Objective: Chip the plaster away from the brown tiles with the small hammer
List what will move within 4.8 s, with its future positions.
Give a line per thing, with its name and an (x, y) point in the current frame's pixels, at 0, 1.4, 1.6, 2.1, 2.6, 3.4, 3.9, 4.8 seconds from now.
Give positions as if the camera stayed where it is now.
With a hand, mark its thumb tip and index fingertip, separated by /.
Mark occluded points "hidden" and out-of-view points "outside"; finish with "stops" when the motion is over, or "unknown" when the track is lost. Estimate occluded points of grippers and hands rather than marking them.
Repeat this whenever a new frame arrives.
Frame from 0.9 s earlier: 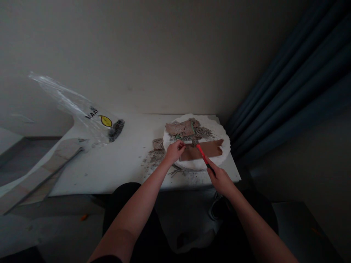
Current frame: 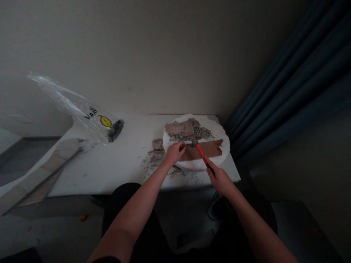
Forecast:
small hammer with red and black handle: (204, 156) (204, 157) (204, 156) (201, 153) (197, 156) (198, 155) (198, 155) (195, 159)
left hand: (185, 149)/(186, 147) (185, 148)/(185, 143) (185, 148)/(185, 142) (185, 149)/(184, 141) (185, 150)/(184, 141) (186, 149)/(184, 140) (186, 150)/(183, 140) (173, 148)/(174, 139)
right hand: (208, 170)/(206, 157) (208, 169)/(205, 156) (209, 169)/(205, 156) (206, 169)/(203, 154) (203, 172)/(199, 157) (203, 172)/(200, 157) (204, 171)/(200, 156) (201, 175)/(198, 160)

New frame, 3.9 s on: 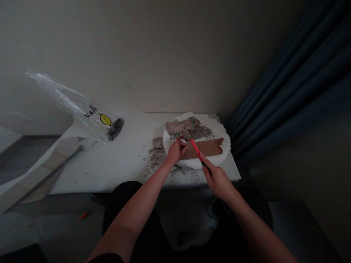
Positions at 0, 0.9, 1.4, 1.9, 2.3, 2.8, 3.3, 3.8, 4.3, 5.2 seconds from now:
small hammer with red and black handle: (199, 153) (196, 158) (197, 157) (198, 157) (197, 157) (198, 156) (206, 154) stops
left hand: (186, 148)/(183, 138) (174, 146)/(175, 138) (167, 163)/(166, 161) unknown

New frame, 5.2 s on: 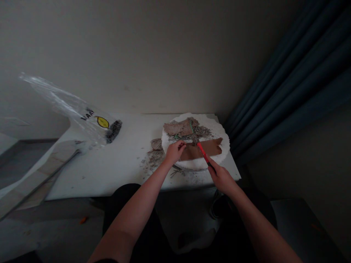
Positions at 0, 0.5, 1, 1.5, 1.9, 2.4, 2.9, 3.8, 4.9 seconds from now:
left hand: (186, 146)/(186, 146) (186, 146)/(187, 146) (186, 147)/(187, 144) (187, 148)/(184, 140) (186, 149)/(185, 141) (186, 148)/(184, 139) (185, 149)/(183, 139) (165, 162)/(164, 161) (173, 172)/(173, 171)

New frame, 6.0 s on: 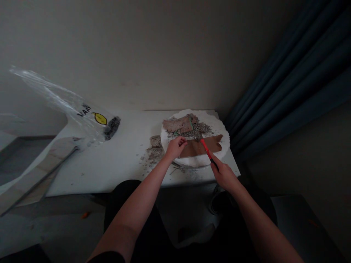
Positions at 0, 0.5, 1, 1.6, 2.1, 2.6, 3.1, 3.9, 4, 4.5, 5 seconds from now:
small hammer with red and black handle: (207, 150) (207, 150) (207, 150) (207, 149) (201, 151) (200, 148) (199, 152) (200, 150) (199, 151) (198, 154) (212, 150)
left hand: (187, 143)/(186, 143) (187, 144)/(186, 143) (187, 144)/(186, 143) (187, 144)/(186, 139) (187, 145)/(185, 137) (187, 145)/(186, 137) (187, 146)/(185, 138) (183, 144)/(182, 134) (181, 143)/(180, 133) (171, 141)/(170, 133) (168, 168)/(166, 167)
right hand: (212, 165)/(210, 151) (212, 165)/(210, 151) (212, 165)/(210, 151) (212, 163)/(210, 150) (207, 167)/(203, 152) (207, 167)/(203, 152) (207, 168)/(202, 153) (206, 167)/(203, 152) (206, 168)/(202, 152) (205, 170)/(200, 155) (216, 162)/(214, 150)

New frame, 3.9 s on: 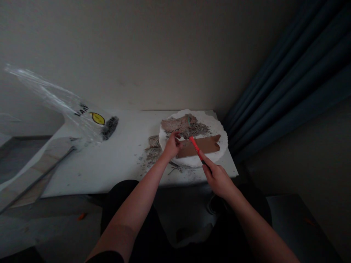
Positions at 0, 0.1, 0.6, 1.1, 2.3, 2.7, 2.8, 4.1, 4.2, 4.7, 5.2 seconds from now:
small hammer with red and black handle: (197, 150) (197, 151) (196, 154) (210, 150) (210, 150) (210, 150) (210, 150) (205, 148) (200, 150) (203, 149) (199, 153)
left hand: (182, 145)/(180, 134) (179, 143)/(178, 133) (169, 142)/(169, 133) (166, 169)/(165, 168) (186, 145)/(186, 145) (187, 143)/(188, 143) (187, 143)/(187, 143) (188, 144)/(187, 138) stops
right hand: (204, 167)/(200, 152) (204, 168)/(200, 152) (203, 170)/(198, 155) (214, 162)/(212, 150) (213, 163)/(211, 150) (214, 163)/(212, 150) (214, 163)/(211, 151) (210, 164)/(207, 150) (207, 166)/(203, 151) (208, 166)/(204, 152) (206, 168)/(201, 154)

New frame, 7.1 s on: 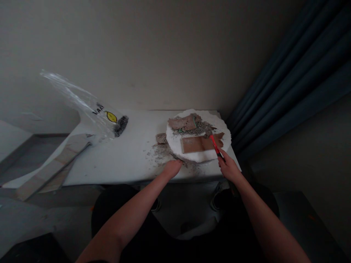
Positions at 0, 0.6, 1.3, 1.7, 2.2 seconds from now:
left hand: (179, 165)/(183, 166) (192, 144)/(193, 141) (192, 139)/(192, 139) stops

